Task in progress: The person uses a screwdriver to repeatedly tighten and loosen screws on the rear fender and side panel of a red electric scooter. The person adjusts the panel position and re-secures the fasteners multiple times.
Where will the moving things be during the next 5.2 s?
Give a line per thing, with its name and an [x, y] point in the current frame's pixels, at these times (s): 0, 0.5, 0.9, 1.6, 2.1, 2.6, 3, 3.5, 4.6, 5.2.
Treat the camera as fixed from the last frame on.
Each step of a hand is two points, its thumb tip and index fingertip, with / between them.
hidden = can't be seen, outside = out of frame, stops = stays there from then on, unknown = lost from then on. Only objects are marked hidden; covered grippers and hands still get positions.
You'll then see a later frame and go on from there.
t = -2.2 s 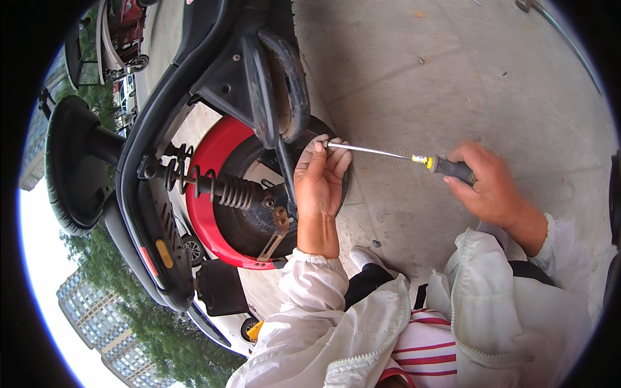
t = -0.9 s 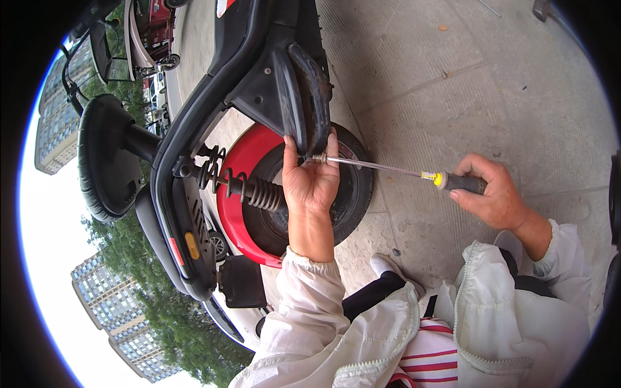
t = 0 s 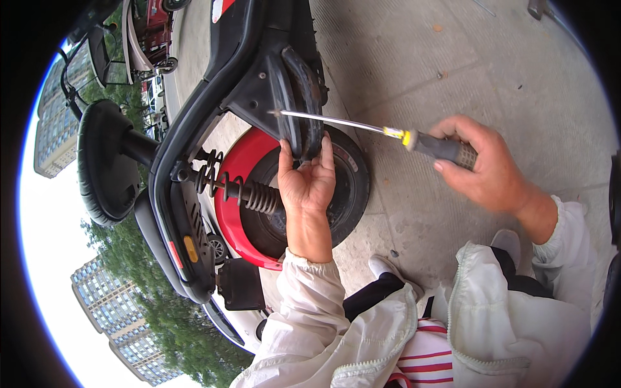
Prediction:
gray and yellow screwdriver: [403, 138] [338, 109] [331, 110] [314, 105] [319, 106] [335, 93] [336, 91] [333, 98] [329, 88] [325, 95]
small metal screw: [276, 113] [252, 107] [249, 112] [240, 118] [239, 119] [251, 109] [252, 109] [249, 110] [247, 110] [243, 114]
black plastic scooter side panel: [281, 101] [282, 101] [282, 101] [285, 98] [292, 96] [294, 94] [294, 95] [296, 91] stops
right hand: [441, 162]/[440, 143] [385, 129]/[383, 107] [381, 127]/[375, 105] [362, 118]/[366, 86] [372, 128]/[382, 93] [388, 100]/[404, 82] [388, 99]/[406, 85] [372, 106]/[390, 79] [372, 96]/[385, 69] [361, 105]/[388, 78]

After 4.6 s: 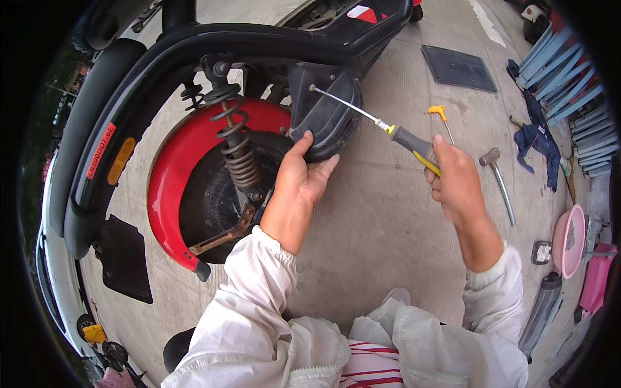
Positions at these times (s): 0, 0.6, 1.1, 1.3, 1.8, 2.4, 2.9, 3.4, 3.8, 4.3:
gray and yellow screwdriver: [389, 129] [384, 130] [368, 132] [387, 132] [382, 131] [388, 129] [388, 123] [397, 130] [387, 123] [378, 125]
small metal screw: [312, 87] [307, 88] [297, 92] [315, 88] [312, 92] [319, 90] [320, 88] [328, 85] [317, 87] [310, 90]
black plastic scooter side panel: [325, 107] [323, 107] [311, 110] [327, 105] [323, 111] [325, 109] [326, 108] [336, 106] [327, 109] [321, 111]
left hand: [307, 131]/[314, 135] [303, 131]/[312, 136] [299, 133]/[309, 134] [308, 131]/[317, 132] [310, 132]/[321, 139] [305, 83]/[309, 86] [309, 82]/[314, 86] [312, 83]/[308, 86] [306, 87]/[312, 89] [302, 83]/[308, 88]
right hand: [421, 152]/[427, 144] [413, 152]/[418, 148] [396, 164]/[410, 146] [422, 142]/[415, 154] [415, 144]/[411, 149] [408, 153]/[408, 139] [414, 141]/[416, 134] [414, 142]/[409, 158] [413, 144]/[415, 144] [401, 141]/[406, 155]

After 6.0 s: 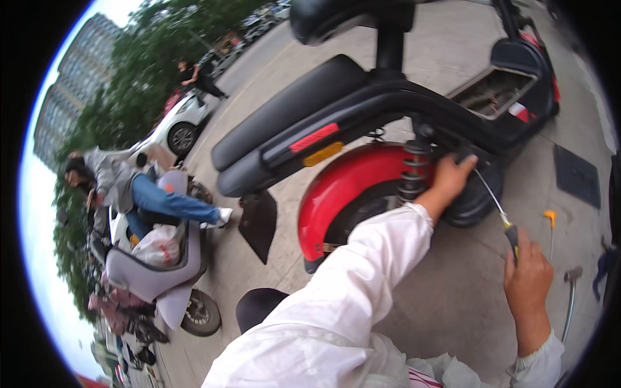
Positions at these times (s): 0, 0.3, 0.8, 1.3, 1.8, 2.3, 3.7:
gray and yellow screwdriver: [507, 223] [498, 234] [501, 228] [496, 232] [524, 217] [526, 224] [450, 247]
small metal screw: [475, 169] [469, 172] [471, 173] [469, 175] [461, 169] [461, 169] hidden
black plastic scooter side panel: [475, 190] [472, 192] [476, 192] [474, 193] [463, 191] [459, 191] [446, 167]
left hand: [456, 149]/[447, 146] [468, 162]/[463, 162] [470, 164]/[464, 162] [465, 168]/[462, 166] [456, 164]/[458, 163] [454, 164]/[456, 165] [423, 249]/[443, 225]
right hand: [511, 253]/[521, 226] [521, 244]/[518, 246] [524, 240]/[529, 251] [523, 249]/[530, 229] [528, 248]/[537, 231] [521, 248]/[531, 230] [494, 319]/[507, 300]

